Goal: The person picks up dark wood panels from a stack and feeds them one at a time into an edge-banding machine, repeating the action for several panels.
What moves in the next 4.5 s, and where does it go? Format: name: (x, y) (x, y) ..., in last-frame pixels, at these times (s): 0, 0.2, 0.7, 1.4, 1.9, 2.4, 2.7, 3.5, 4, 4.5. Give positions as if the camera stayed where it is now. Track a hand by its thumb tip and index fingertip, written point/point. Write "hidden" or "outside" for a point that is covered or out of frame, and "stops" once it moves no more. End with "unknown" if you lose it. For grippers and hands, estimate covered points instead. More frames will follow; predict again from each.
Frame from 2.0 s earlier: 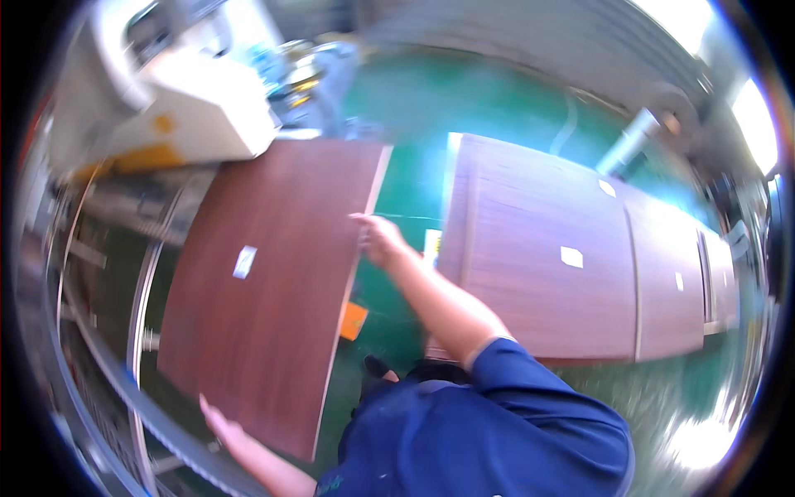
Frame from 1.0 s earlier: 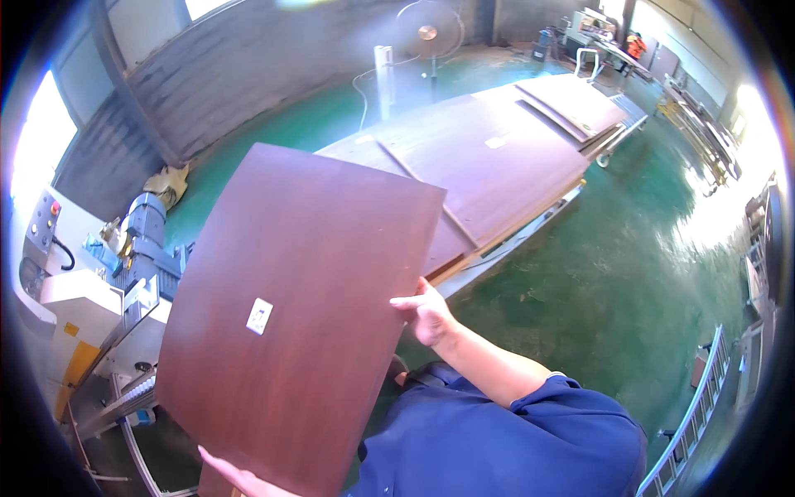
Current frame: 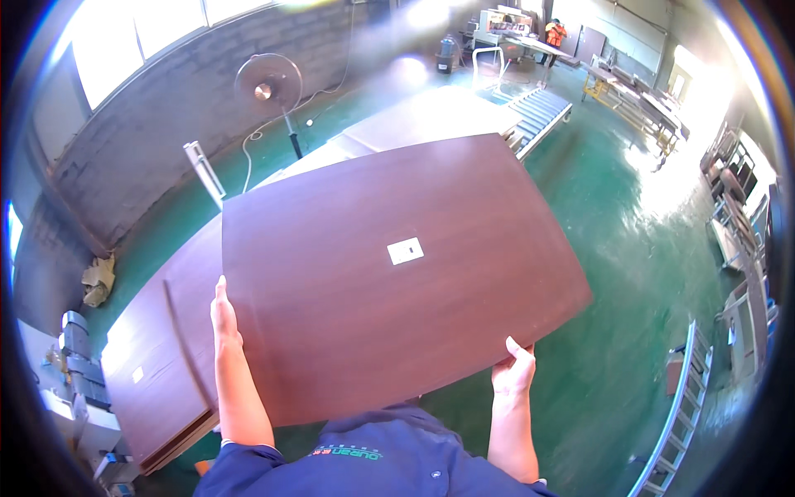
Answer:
dark wood panel with white label: (397, 273) (450, 211) (461, 144) (438, 147) (433, 129) (422, 133) stops
left hand: (221, 279)/(228, 282) (292, 207)/(300, 215) (353, 157)/(345, 176) (371, 151)/(351, 171) (401, 154)/(373, 162) (405, 154)/(381, 160) (442, 256)/(436, 267) (439, 462)/(448, 458) outside outside
right hand: (511, 340)/(523, 318) (544, 268)/(553, 253) (533, 162)/(536, 156) (507, 141)/(511, 142) (490, 129)/(492, 123) (477, 128)/(480, 121) (401, 199)/(386, 188) (248, 456)/(234, 455) outside (135, 490)/(136, 489)

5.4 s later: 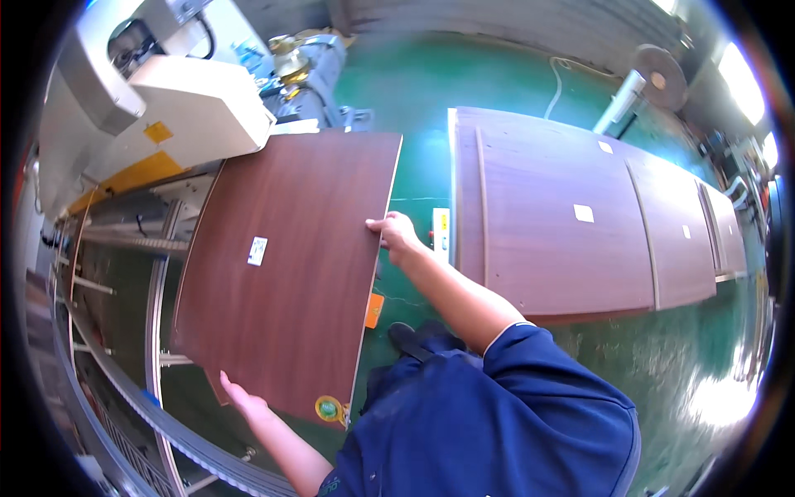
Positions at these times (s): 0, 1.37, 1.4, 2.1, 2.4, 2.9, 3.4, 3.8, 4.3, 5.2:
dark wood panel with round gold sticker: (286, 267) (587, 267) (586, 265) (590, 234) (587, 233) (588, 235) (559, 234) stops
left hand: (217, 370)/(226, 364) (422, 253)/(400, 258) (423, 249)/(399, 254) (459, 200)/(433, 197) (457, 193)/(424, 189) (464, 191)/(430, 185) (486, 265)/(456, 246) (423, 342)/(410, 344) (423, 431)/(431, 441) (228, 449)/(238, 446)
right hand: (367, 221)/(372, 218) (591, 342)/(593, 336) (590, 340)/(591, 333) (599, 308)/(596, 307) (596, 304)/(594, 308) (598, 302)/(594, 311) (629, 297)/(634, 296) (547, 260)/(550, 244) (518, 268)/(518, 256) (324, 319)/(316, 313)

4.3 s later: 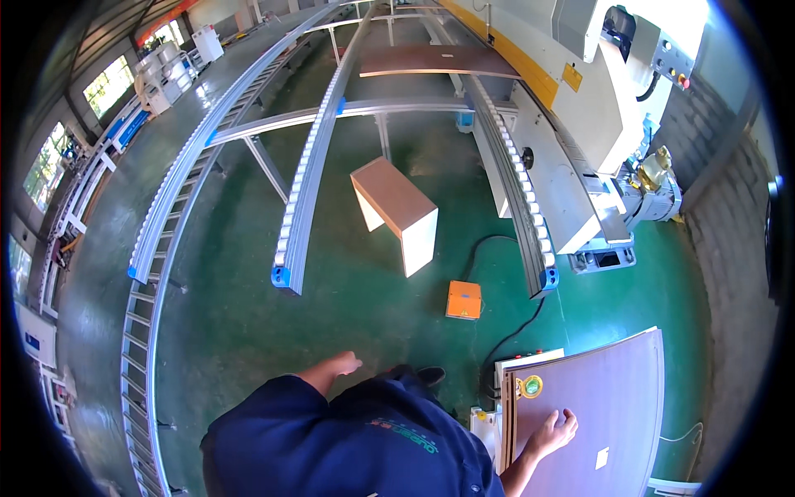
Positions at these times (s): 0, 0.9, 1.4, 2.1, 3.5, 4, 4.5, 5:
long dark wood panel with white label: (437, 61) (437, 61) (437, 61) (461, 146) (549, 364) outside hidden hidden
left hand: (362, 363)/(351, 371) (337, 176)/(337, 186) (333, 127)/(331, 142) (350, 116)/(344, 130) (421, 186)/(419, 190) (544, 353)/(541, 337) outside unknown
right hand: (556, 415)/(565, 413) (508, 254)/(510, 247) (487, 182)/(484, 182) (490, 188)/(482, 185) (473, 437)/(479, 420) outside unknown

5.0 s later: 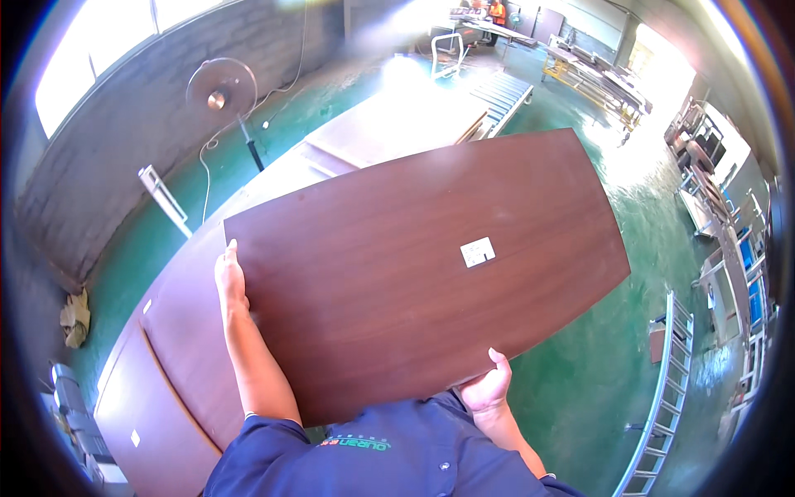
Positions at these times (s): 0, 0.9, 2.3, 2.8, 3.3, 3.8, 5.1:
long dark wood panel with white label: (435, 267) (443, 155) (403, 126) (395, 124) (373, 146) stops
left hand: (230, 240)/(236, 246) (305, 179)/(298, 197) (325, 174)/(300, 188) (332, 170)/(307, 181) (448, 280)/(447, 286) (505, 388)/(504, 379) outside
right hand: (496, 350)/(473, 332) (495, 185)/(480, 187) (470, 137)/(477, 126) (469, 127)/(476, 120) (399, 148)/(387, 139) (448, 342)/(438, 352) outside

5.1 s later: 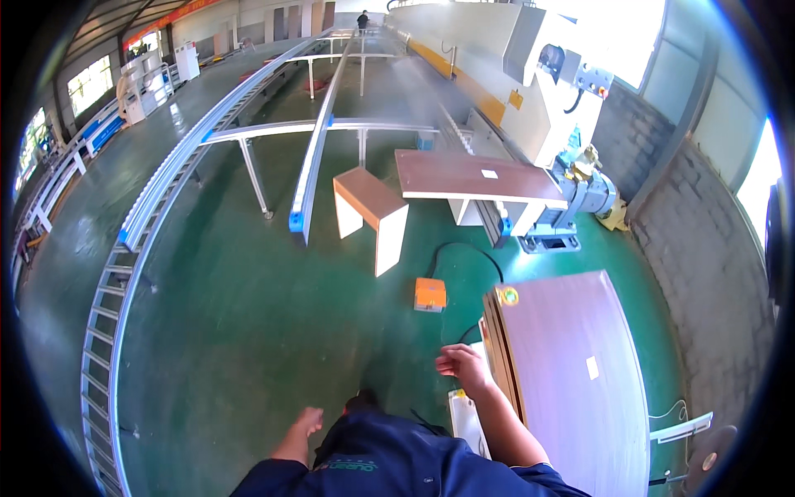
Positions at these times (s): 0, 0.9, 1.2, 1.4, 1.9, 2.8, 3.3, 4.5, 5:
narrow dark wood panel: (478, 178) (477, 179) (480, 183) (484, 185) (533, 262) outside outside outside outside
left hand: (320, 411)/(321, 420) (412, 156)/(405, 152) (442, 158)/(431, 163) (441, 159)/(432, 168) (506, 206)/(496, 213) (594, 451)/(581, 435) outside/(591, 494) outside outside
right hand: (453, 351)/(445, 349) (469, 212)/(469, 213) (468, 203)/(471, 205) (460, 204)/(463, 206) (488, 265)/(496, 271) outside outside outside outside

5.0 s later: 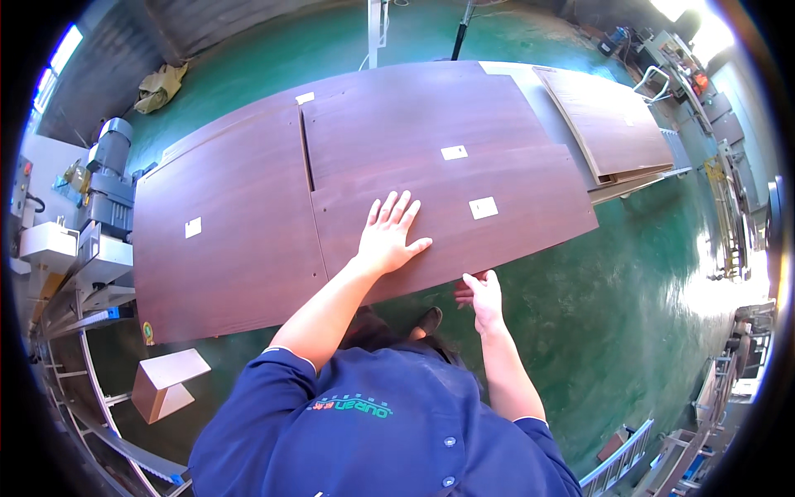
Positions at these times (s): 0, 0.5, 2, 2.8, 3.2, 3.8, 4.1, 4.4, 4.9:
narrow dark wood panel: (460, 217) (441, 212) hidden hidden hidden hidden hidden hidden hidden
left hand: (427, 240)/(415, 201) (315, 300)/(312, 286) (258, 429)/(264, 432) (181, 471)/(170, 474) stops
right hand: (466, 274)/(470, 273) (438, 315)/(439, 313) (168, 394)/(168, 389) (122, 326)/(114, 321) stops

